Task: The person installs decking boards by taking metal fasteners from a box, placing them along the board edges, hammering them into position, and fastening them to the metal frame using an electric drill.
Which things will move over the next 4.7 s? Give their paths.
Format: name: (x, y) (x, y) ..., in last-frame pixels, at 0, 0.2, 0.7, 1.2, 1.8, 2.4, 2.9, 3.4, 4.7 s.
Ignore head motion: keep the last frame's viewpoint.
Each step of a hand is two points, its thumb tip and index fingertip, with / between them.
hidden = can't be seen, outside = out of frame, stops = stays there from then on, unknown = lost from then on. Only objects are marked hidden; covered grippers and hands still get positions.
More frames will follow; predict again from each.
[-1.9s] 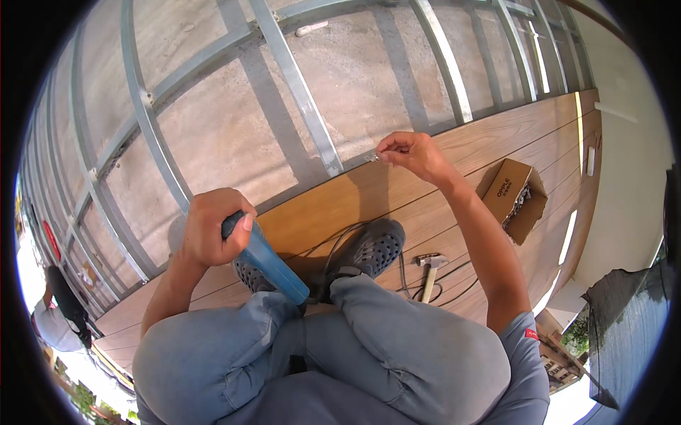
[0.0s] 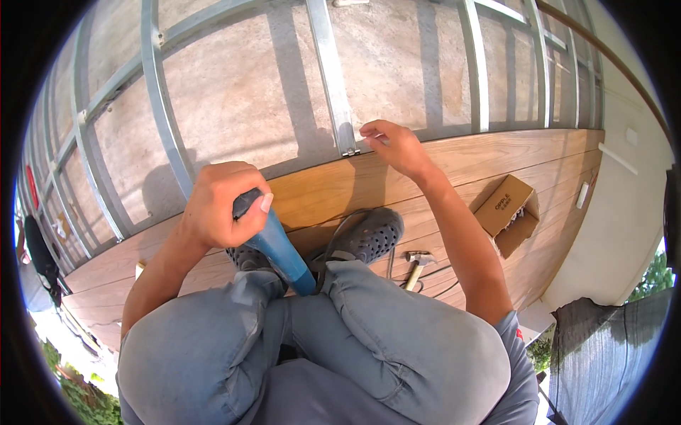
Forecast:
blue corded electric drill: (266, 234) (265, 229) (284, 231) (277, 236) (273, 237) (276, 239) (275, 224) (274, 215) (307, 233)
claw hammer with pale handle: (415, 273) (415, 273) (426, 261) (384, 129) (372, 128) (374, 130) (427, 201) (436, 204) (436, 204)
left hand: (261, 201)/(261, 196) (263, 196)/(260, 194) (284, 201)/(281, 197) (280, 202)/(269, 201) (265, 208)/(263, 204) (271, 208)/(270, 206) (275, 190)/(270, 192) (282, 174)/(266, 176) (282, 253)/(308, 196)
right hand: (368, 138)/(365, 131) (436, 213)/(436, 215) (419, 270)/(427, 263) (395, 138)/(396, 126) (388, 132)/(383, 123) (388, 135)/(381, 124) (414, 206)/(422, 205) (505, 222)/(501, 225) (426, 152)/(417, 152)

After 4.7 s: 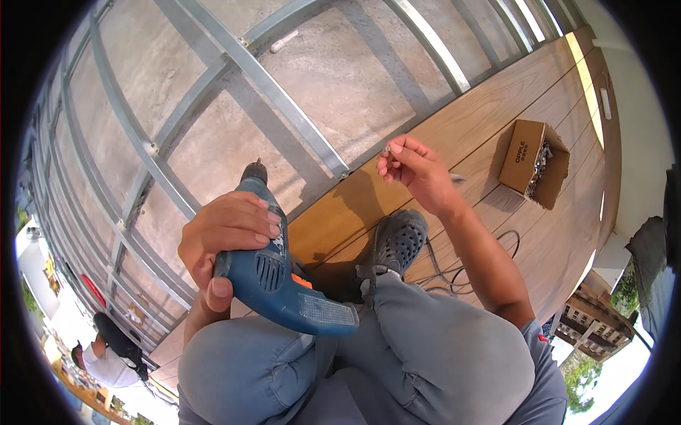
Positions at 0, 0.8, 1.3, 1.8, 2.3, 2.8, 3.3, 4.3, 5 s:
blue corded electric drill: (266, 271) (298, 254) (296, 255) (295, 250) (291, 252) (292, 254) (294, 251) (412, 201) (401, 194)
small metal screw: (387, 151) (299, 169) (299, 169) (298, 175) (295, 166) (297, 166) (298, 170) (324, 177) (332, 178)
left hand: (239, 290)/(269, 242) (311, 353)/(330, 309) (311, 356)/(328, 313) (310, 352)/(327, 307) (309, 354)/(326, 307) (311, 356)/(327, 309) (318, 348)/(332, 306) (418, 200)/(405, 195) (404, 190)/(394, 185)
right hand: (398, 148)/(391, 151) (303, 160)/(298, 163) (301, 161)/(296, 163) (298, 165)/(292, 171) (301, 154)/(294, 163) (299, 157)/(291, 167) (297, 161)/(297, 172) (433, 251)/(444, 183) (429, 235)/(432, 178)

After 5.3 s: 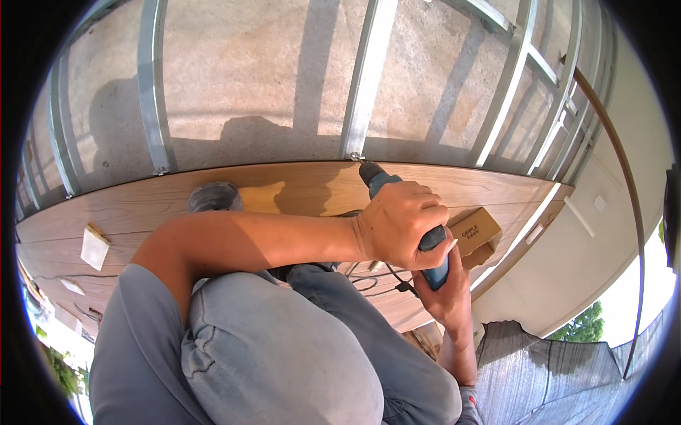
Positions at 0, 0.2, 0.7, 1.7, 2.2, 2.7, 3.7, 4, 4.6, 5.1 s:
blue corded electric drill: (419, 228) (418, 227) (405, 230) (406, 228) (403, 226) (403, 225) (440, 273) (449, 143) (530, 158) (556, 264)
claw hammer with pale handle: (422, 231) (422, 231) (422, 231) (422, 231) (422, 231) (422, 231) (422, 231) (390, 221) (437, 227) (437, 227)
left hand: (440, 242)/(434, 228) (435, 243)/(440, 219) (418, 251)/(431, 213) (415, 251)/(430, 208) (415, 249)/(428, 205) (415, 248)/(429, 203) (440, 235)/(418, 196) (516, 57)/(437, 73) (574, 78)/(539, 104) (580, 223)/(553, 200)
right hand: (417, 272)/(444, 225) (415, 267)/(443, 218) (407, 272)/(432, 212) (407, 270)/(428, 212) (410, 267)/(429, 206) (410, 264)/(428, 207) (414, 236)/(419, 234) (371, 230)/(382, 231) (407, 255)/(409, 254) (441, 247)/(451, 249)

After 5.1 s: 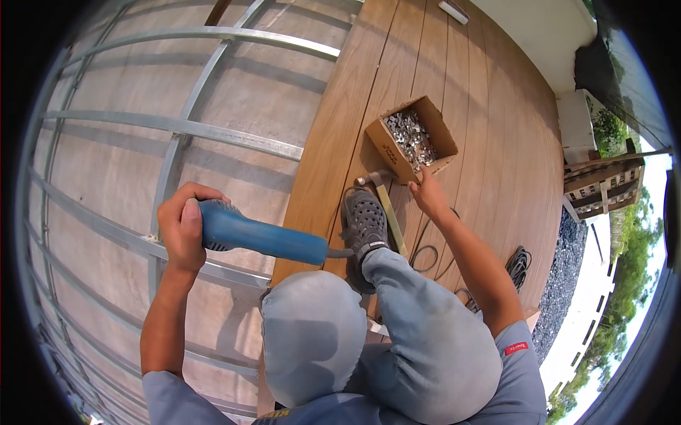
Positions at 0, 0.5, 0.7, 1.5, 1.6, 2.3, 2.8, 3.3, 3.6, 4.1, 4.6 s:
blue corded electric drill: (239, 231) (372, 162) (370, 178) (349, 187) (346, 188) (341, 188) stops
claw hammer with pale handle: (385, 204) (385, 204) (385, 204) (385, 204) (385, 204) (385, 204) (393, 182) (405, 169) (325, 111) (283, 135) (281, 139)
cardboard box of fasteners: (412, 139) (414, 116) stops
small metal decking clip: hidden hidden hidden (363, 125) (344, 134) (297, 158) stops
left hand: (194, 201)/(216, 200) (361, 136)/(340, 154) (368, 154)/(349, 168) (353, 167)/(339, 175) (351, 167)/(338, 173) (305, 163)/(302, 163) (298, 163)/(297, 167) (302, 166)/(300, 170) (310, 170)/(305, 178) (320, 179)/(309, 182) (319, 180)/(307, 181)
right hand: (410, 184)/(420, 166) (423, 129)/(426, 132) (396, 120)/(398, 116) (376, 129)/(375, 126) (358, 137)/(355, 134) (366, 153)/(367, 153) (392, 195)/(397, 193) (402, 173)/(408, 162) (329, 115)/(329, 108) (288, 137)/(290, 129) (288, 145)/(287, 138)

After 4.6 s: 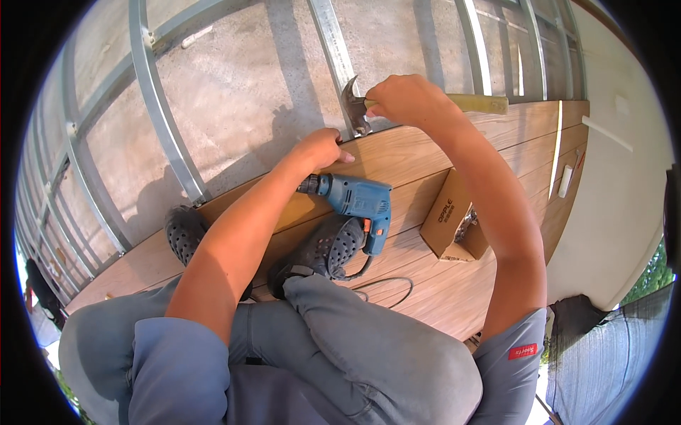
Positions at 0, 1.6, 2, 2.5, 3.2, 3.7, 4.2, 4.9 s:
blue corded electric drill: (358, 200) (358, 200) (358, 200) (358, 200) (358, 200) (356, 198) (389, 194) (429, 189)
claw hammer with pale handle: (381, 105) (422, 192) stops
small metal screw: hidden hidden hidden (469, 230) (397, 185) (374, 114) (312, 57) (357, 90)
left hand: (350, 161)/(338, 144) (340, 153)/(343, 144) (344, 158)/(341, 146) (393, 161)/(395, 147) (396, 173)/(390, 178) (378, 111)/(380, 117) (314, 55)/(312, 66) (348, 76)/(353, 89)
right hand: (373, 110)/(379, 101) (461, 237)/(456, 239) (459, 233)/(457, 234) (467, 228)/(469, 230) (401, 195)/(402, 193) (366, 208)/(371, 200) (387, 225)/(387, 203) (418, 223)/(419, 199)

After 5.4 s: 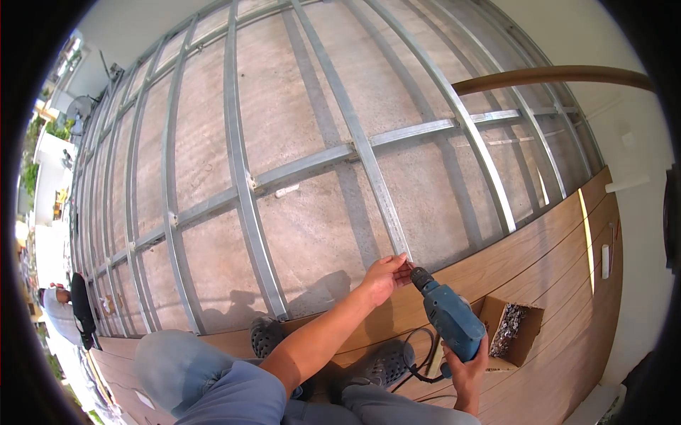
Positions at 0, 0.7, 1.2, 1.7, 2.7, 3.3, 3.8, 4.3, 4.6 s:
blue corded electric drill: (452, 317) (446, 324) (438, 307) (430, 295) (433, 288) (428, 284) (427, 282) (424, 282) (429, 284)
small metal screw: (408, 262) (412, 285) (410, 280) (410, 275) (410, 264) (407, 263) (407, 262) (407, 264) hidden
left hand: (403, 253)/(408, 259) (408, 285)/(416, 286) (412, 284)/(419, 283) (414, 284)/(418, 272) (450, 309)/(456, 285) (445, 308)/(451, 284) (444, 305)/(450, 282) stops
right hand: (447, 347)/(475, 323) (451, 358)/(473, 322) (454, 342)/(468, 302) (454, 330)/(445, 290) (461, 337)/(449, 306) (460, 331)/(446, 302) (460, 329)/(446, 300) (457, 331)/(441, 295) (452, 323)/(444, 290)

